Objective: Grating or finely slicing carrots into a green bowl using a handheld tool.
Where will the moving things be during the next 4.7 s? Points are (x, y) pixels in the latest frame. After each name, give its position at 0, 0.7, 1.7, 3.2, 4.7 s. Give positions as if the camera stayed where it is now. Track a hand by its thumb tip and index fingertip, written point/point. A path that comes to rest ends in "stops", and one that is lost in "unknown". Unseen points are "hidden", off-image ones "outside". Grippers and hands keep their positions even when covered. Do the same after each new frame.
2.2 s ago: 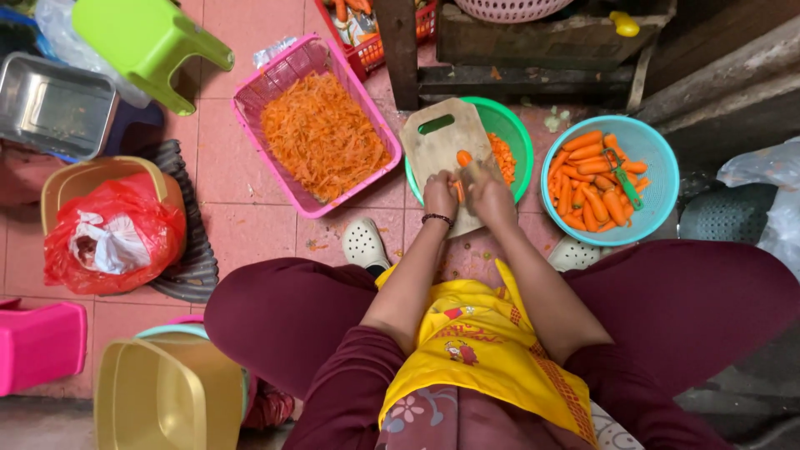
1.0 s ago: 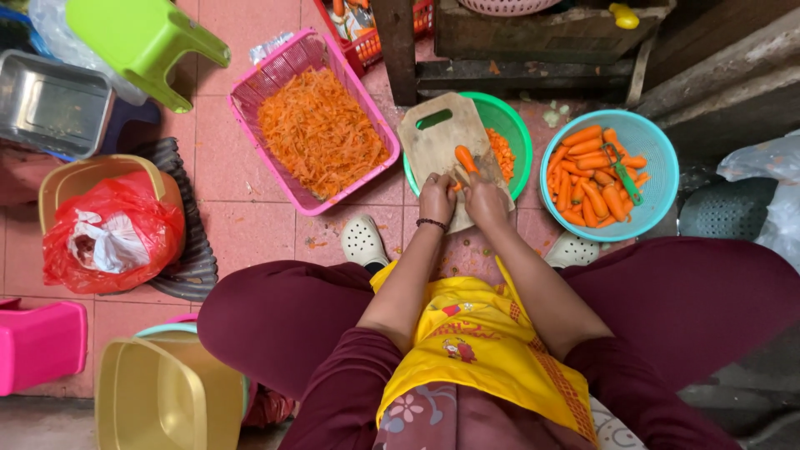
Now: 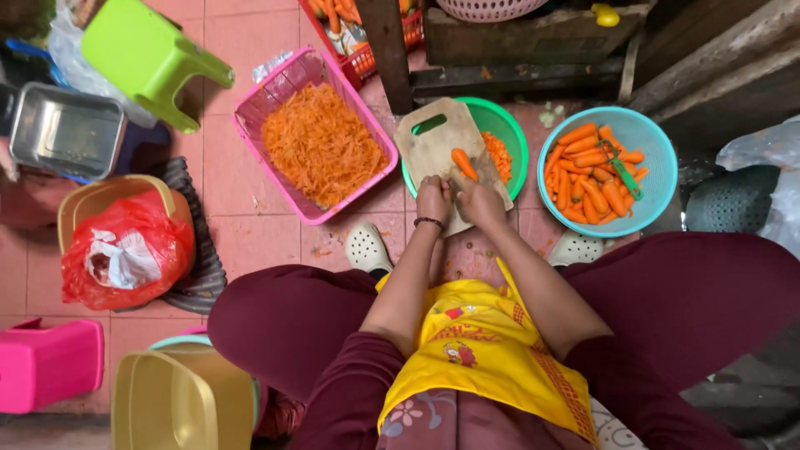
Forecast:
kitchen knife: (456, 183) (475, 183) (460, 185) (460, 187) (477, 173)
peeled carrot: (464, 162) (454, 164) (466, 168) (466, 168) (449, 174)
left hand: (446, 187)/(442, 189) (449, 174)/(448, 168) (444, 195)/(446, 177) (449, 191)/(450, 190) (458, 178)/(454, 164)
right hand: (459, 191)/(466, 177) (471, 181)/(480, 167) (467, 192)/(464, 179) (463, 190)/(465, 179) (488, 176)/(488, 164)

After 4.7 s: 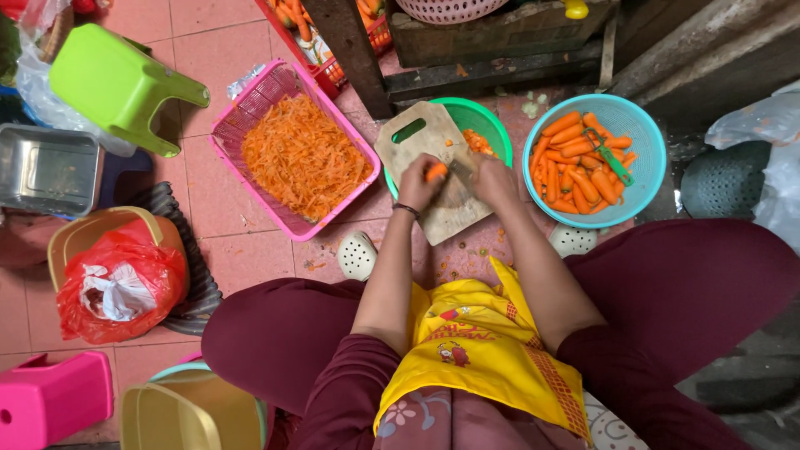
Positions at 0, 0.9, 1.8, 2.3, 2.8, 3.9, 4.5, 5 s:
kitchen knife: (464, 170) (457, 174) (461, 168) (450, 172) (448, 171) (447, 176) (444, 172) (442, 183)
peeled carrot: (436, 172) (449, 189) (441, 186) (439, 190) (438, 184) (438, 188) (442, 193) (445, 197)
left hand: (446, 176)/(440, 162) (454, 193)/(450, 171) (440, 196)/(436, 181) (440, 197)/(438, 183) (439, 186)/(434, 177) (447, 191)/(437, 183) (443, 191)/(437, 184) (441, 195)/(439, 188)
right hand: (474, 172)/(474, 160) (462, 188)/(463, 171) (462, 181)/(466, 166) (452, 190)/(457, 168) (449, 187)/(455, 183) (452, 187)/(457, 171) (448, 187)/(452, 179) (450, 200)/(450, 183)

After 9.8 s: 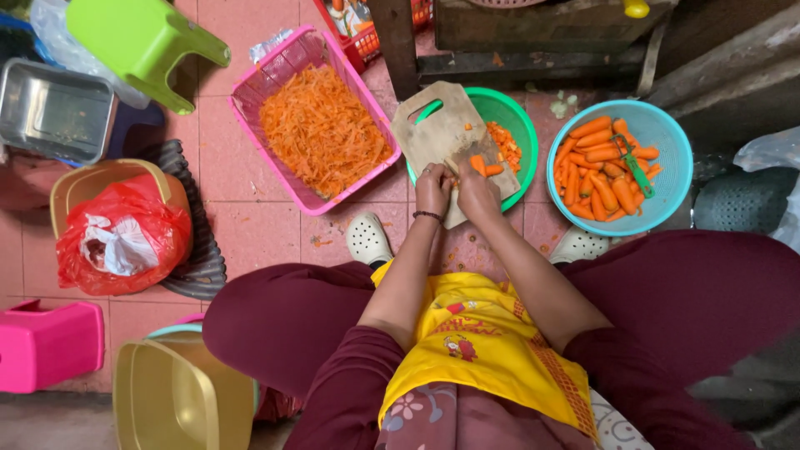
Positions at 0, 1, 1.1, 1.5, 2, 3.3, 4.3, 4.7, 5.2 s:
kitchen knife: (452, 169) (489, 170) (467, 175) (473, 168) (463, 165) (462, 164) (482, 169) (472, 170) (466, 167)
peeled carrot: (452, 183) (470, 157) (456, 142) (453, 184) stops
left hand: (453, 181)/(450, 179) (476, 159)/(474, 152) (460, 147)/(460, 135) (458, 191)/(457, 177) (456, 181)/(451, 173) (455, 180)/(454, 174) (450, 186)/(454, 175) (459, 189)/(456, 177) (460, 185)/(457, 176)
right hand: (462, 184)/(462, 176) (492, 172)/(497, 161) (466, 188)/(466, 177) (476, 181)/(479, 172) (469, 178)/(469, 172) (468, 182)/(470, 176) (489, 178)/(493, 168) (480, 185)/(480, 165) (473, 182)/(476, 167)

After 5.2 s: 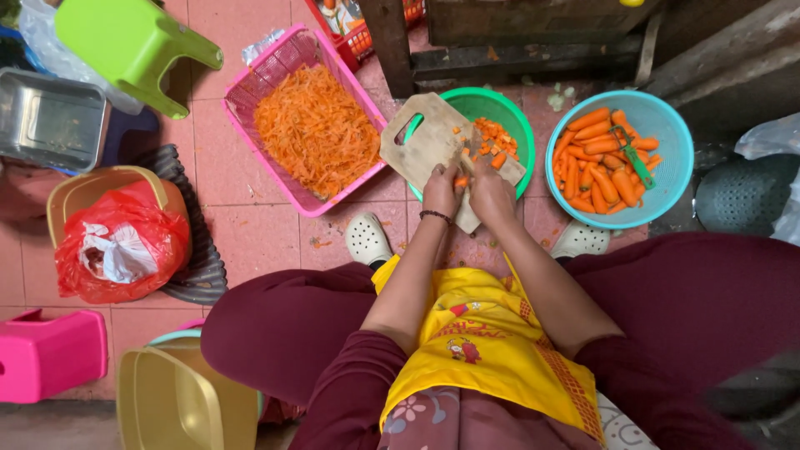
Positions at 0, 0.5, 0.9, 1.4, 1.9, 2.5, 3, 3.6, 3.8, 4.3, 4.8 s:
kitchen knife: (468, 166) (464, 167) (461, 167) (464, 177) (521, 145) (474, 156) (461, 158) (461, 164) (462, 160) (457, 160) (475, 159)
left hand: (463, 184)/(459, 174) (456, 182)/(455, 178) (455, 181)/(454, 179) (455, 179)/(452, 179) (499, 163)/(493, 151) (443, 156)/(437, 144) (455, 170)/(449, 162) (454, 173)/(448, 168) (453, 173)/(449, 169) (451, 170)/(448, 168) (452, 176)/(452, 173)
right hand: (475, 181)/(478, 165) (470, 183)/(471, 172) (468, 184)/(467, 169) (472, 181)/(476, 165) (524, 150)/(532, 136) (481, 174)/(481, 169) (468, 173)/(469, 162) (467, 174)/(469, 162) (468, 174)/(470, 163) (465, 178)/(463, 156) (481, 165)/(486, 153)

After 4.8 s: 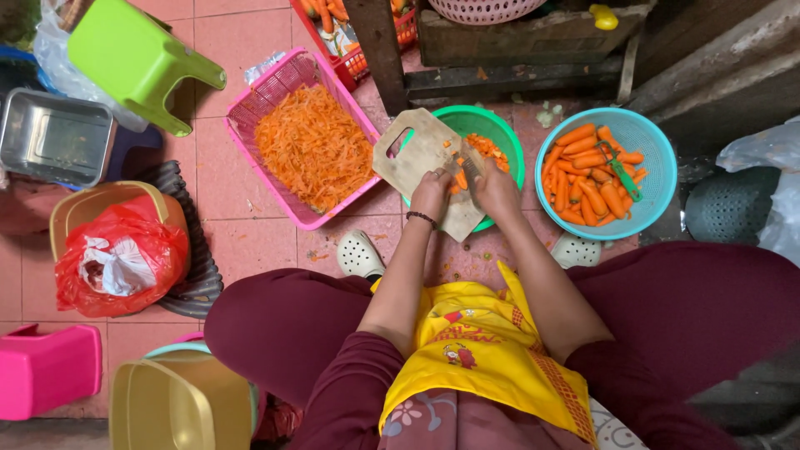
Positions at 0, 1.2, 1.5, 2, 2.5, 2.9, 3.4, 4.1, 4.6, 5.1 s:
kitchen knife: (471, 172) (455, 175) (477, 173) (490, 169) (456, 183) (462, 177) (456, 175) (455, 178) (471, 177) (460, 174)
left hand: (448, 189)/(449, 186) (453, 188)/(449, 186) (457, 185)/(450, 178) (464, 180)/(460, 172) (435, 162)/(436, 158) (446, 186)/(448, 183) (446, 188)/(444, 183) (446, 188)/(445, 186) (453, 192)/(449, 185) (457, 189)/(452, 186)
right hand: (477, 178)/(482, 167) (464, 194)/(464, 185) (483, 176)/(489, 163) (495, 173)/(502, 166) (455, 193)/(457, 181) (468, 188)/(469, 175) (463, 190)/(465, 180) (463, 190)/(462, 177) (478, 186)/(480, 174) (469, 190)/(470, 181)

